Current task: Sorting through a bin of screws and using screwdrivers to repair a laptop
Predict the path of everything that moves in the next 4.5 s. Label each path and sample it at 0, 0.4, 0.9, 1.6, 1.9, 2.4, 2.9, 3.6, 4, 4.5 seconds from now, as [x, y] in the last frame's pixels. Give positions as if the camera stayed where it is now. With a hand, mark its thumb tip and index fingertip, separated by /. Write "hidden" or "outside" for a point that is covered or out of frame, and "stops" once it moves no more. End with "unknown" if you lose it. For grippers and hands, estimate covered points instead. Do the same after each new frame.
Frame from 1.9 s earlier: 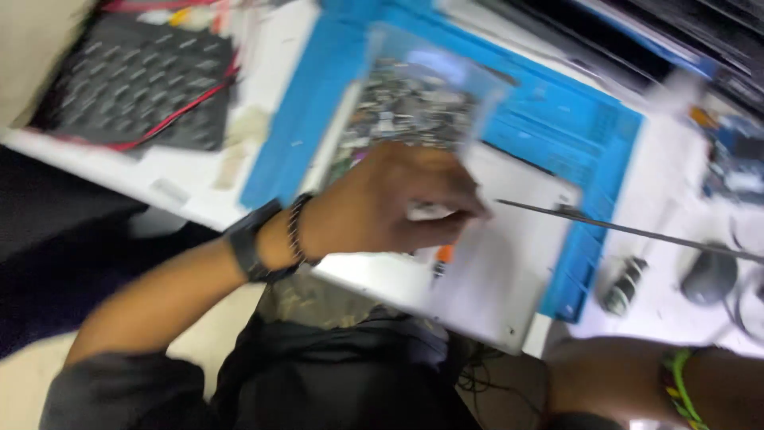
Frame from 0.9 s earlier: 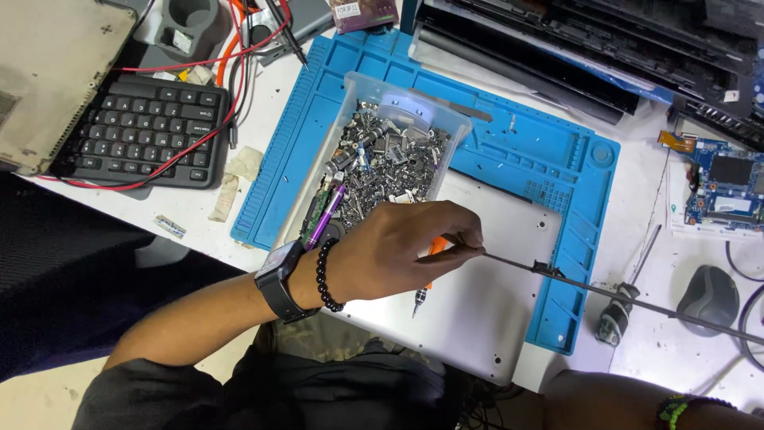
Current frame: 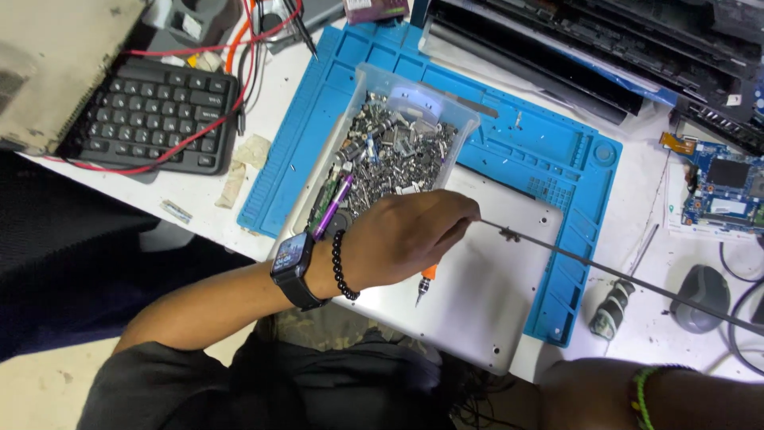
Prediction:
long screwdriver with red handle: [627, 277] [628, 265] [637, 225] [640, 211] [645, 214] [645, 239] [637, 213] [590, 150] [575, 152] [569, 148]
left hand: [465, 219]/[472, 215] [436, 222]/[475, 195] [454, 216]/[486, 182] [468, 214]/[484, 192] [470, 213]/[487, 195] [458, 211]/[480, 192] [476, 241]/[475, 190] [457, 166]/[462, 179] stops
right hand: [664, 238]/[671, 235] [640, 246]/[662, 227] [671, 213]/[687, 246] outside/[743, 226] outside/[743, 230] [721, 254]/[695, 271] [732, 194]/[738, 238] [642, 108]/[633, 118] [637, 114]/[626, 122] [619, 101]/[614, 113]

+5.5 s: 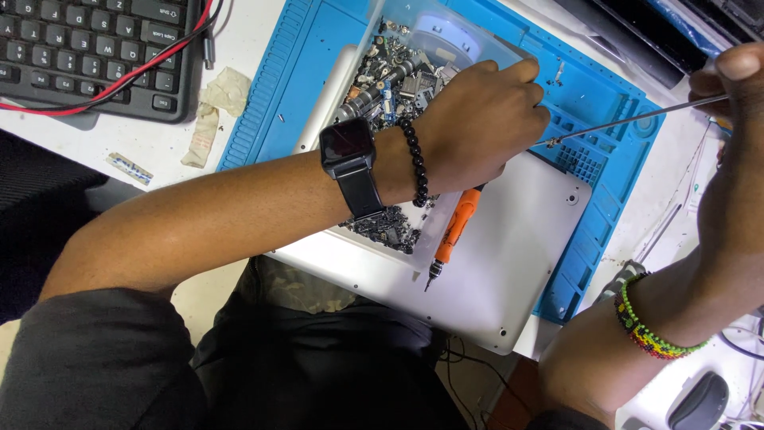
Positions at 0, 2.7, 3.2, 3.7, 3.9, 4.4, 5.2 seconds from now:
long screwdriver with red handle: [651, 115] hidden [489, 77] outside outside outside outside
left hand: [498, 127]/[507, 139] [431, 89]/[431, 99] [453, 61]/[469, 96] [404, 3]/[452, 46] [398, 8]/[414, 53] [409, 2]/[412, 43] [409, 25]/[468, 56]

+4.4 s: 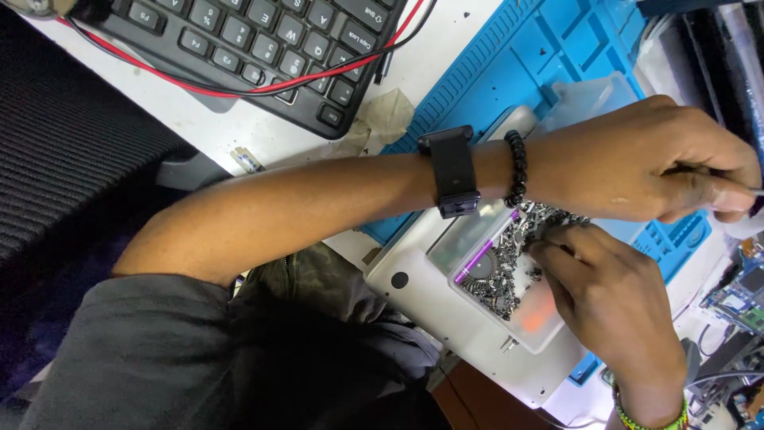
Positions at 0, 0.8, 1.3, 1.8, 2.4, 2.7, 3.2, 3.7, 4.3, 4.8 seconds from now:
long screwdriver with red handle: [758, 192] outside outside outside outside outside outside outside outside outside
left hand: [732, 185]/[694, 207] outside/[752, 249] outside/[745, 243] outside/[734, 235] [763, 226]/[735, 232] outside/[735, 236] outside/[724, 240] outside/[743, 243] [726, 281]/[710, 296] [683, 255]/[686, 260]
right hand: [550, 266]/[538, 250] [610, 328]/[606, 323] [551, 308]/[540, 296] [532, 296]/[521, 282] [525, 289]/[522, 285] [588, 326]/[579, 325] [601, 363]/[598, 363] [707, 344]/[711, 348] [667, 256]/[659, 256] [626, 251]/[636, 252]

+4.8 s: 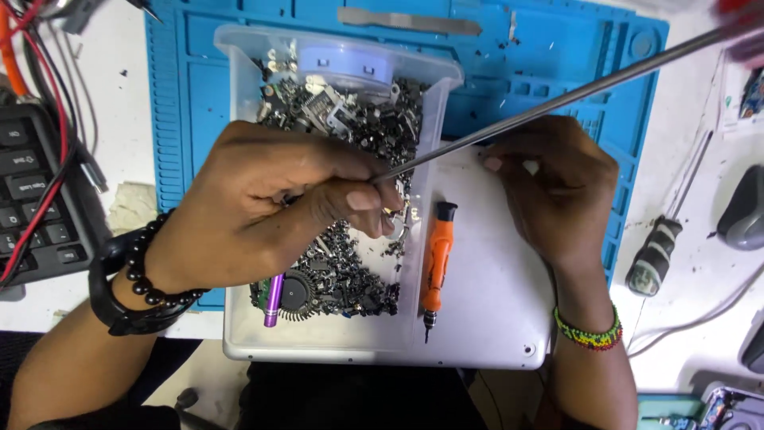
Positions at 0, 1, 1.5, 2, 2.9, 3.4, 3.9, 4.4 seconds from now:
long screwdriver with red handle: [573, 96] [286, 45] [292, 50] [293, 49] [290, 58] [289, 62] [289, 62] [603, 277]
left hand: [371, 191]/[392, 189] [302, 112]/[336, 104] [302, 115]/[340, 106] [304, 118]/[342, 106] [300, 119]/[338, 111] [297, 121]/[336, 111] [298, 124]/[339, 112] [399, 289]/[425, 259]
right hand: [491, 150]/[494, 148] [483, 163]/[487, 149] [489, 166]/[484, 163] [488, 163]/[482, 161] [482, 156]/[480, 154] [485, 159]/[478, 152] [490, 157]/[485, 152] [598, 265]/[611, 197]

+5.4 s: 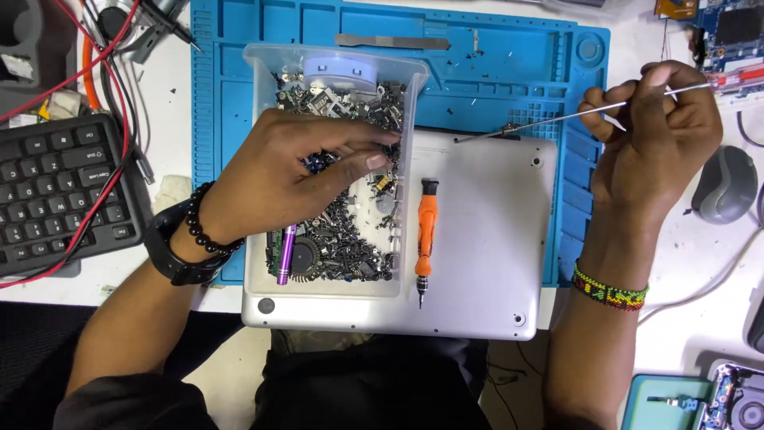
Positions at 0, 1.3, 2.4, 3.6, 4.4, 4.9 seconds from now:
long screwdriver with red handle: [621, 105] [556, 133] [548, 156] [542, 155] stops
left hand: [381, 164]/[396, 140] [344, 172]/[360, 166] [334, 163]/[362, 146] [324, 179]/[337, 191] [337, 176]/[339, 177] [333, 146]/[368, 156]
right hand: [656, 65]/[645, 75] [624, 117]/[627, 109] [606, 140]/[604, 133] [619, 134]/[620, 122] [607, 128]/[615, 121] [607, 133]/[609, 121]

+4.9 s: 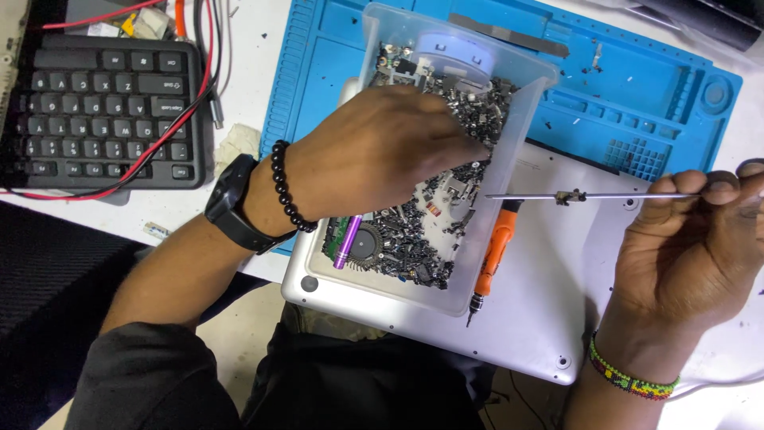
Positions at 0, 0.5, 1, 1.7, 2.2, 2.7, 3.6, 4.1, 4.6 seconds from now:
long screwdriver with red handle: [645, 196] [656, 186] [661, 173] [625, 175] [643, 171] [634, 176] [630, 176] [625, 173] [623, 175]
left hand: [439, 133]/[478, 154] [407, 235]/[402, 207] [418, 186]/[447, 191] [479, 164]/[498, 163] [464, 178]/[438, 162] [400, 189]/[446, 190] [424, 193]/[420, 189] [445, 158]/[439, 178] [418, 154]/[460, 164]
right hand: [746, 191]/[750, 178] [739, 179]/[737, 174] [740, 159]/[717, 161] [714, 160]/[705, 161] [718, 153]/[697, 155] [717, 154]/[695, 154] [714, 164]/[704, 159] [707, 161]/[699, 159] [707, 163]/[700, 160]

